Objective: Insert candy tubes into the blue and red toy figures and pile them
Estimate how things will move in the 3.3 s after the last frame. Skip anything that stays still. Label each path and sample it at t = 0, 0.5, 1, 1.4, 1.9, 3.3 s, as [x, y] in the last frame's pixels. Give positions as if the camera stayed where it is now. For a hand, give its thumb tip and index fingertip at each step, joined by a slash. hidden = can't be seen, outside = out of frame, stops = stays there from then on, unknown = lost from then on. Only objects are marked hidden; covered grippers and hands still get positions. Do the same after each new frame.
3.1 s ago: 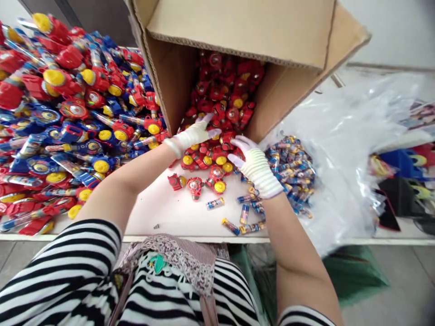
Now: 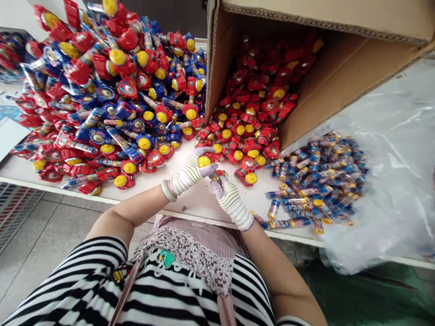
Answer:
red toy figure with yellow cap: [220, 181] [220, 181] [219, 184] [207, 185] [211, 173] hidden
candy tube with blue wrapper: hidden hidden hidden [243, 197] [224, 188] hidden
right hand: [212, 181]/[210, 180] [252, 180]/[249, 170] [276, 199]/[271, 193] [243, 196]/[245, 192] [222, 191]/[224, 187] [265, 207]/[269, 197]

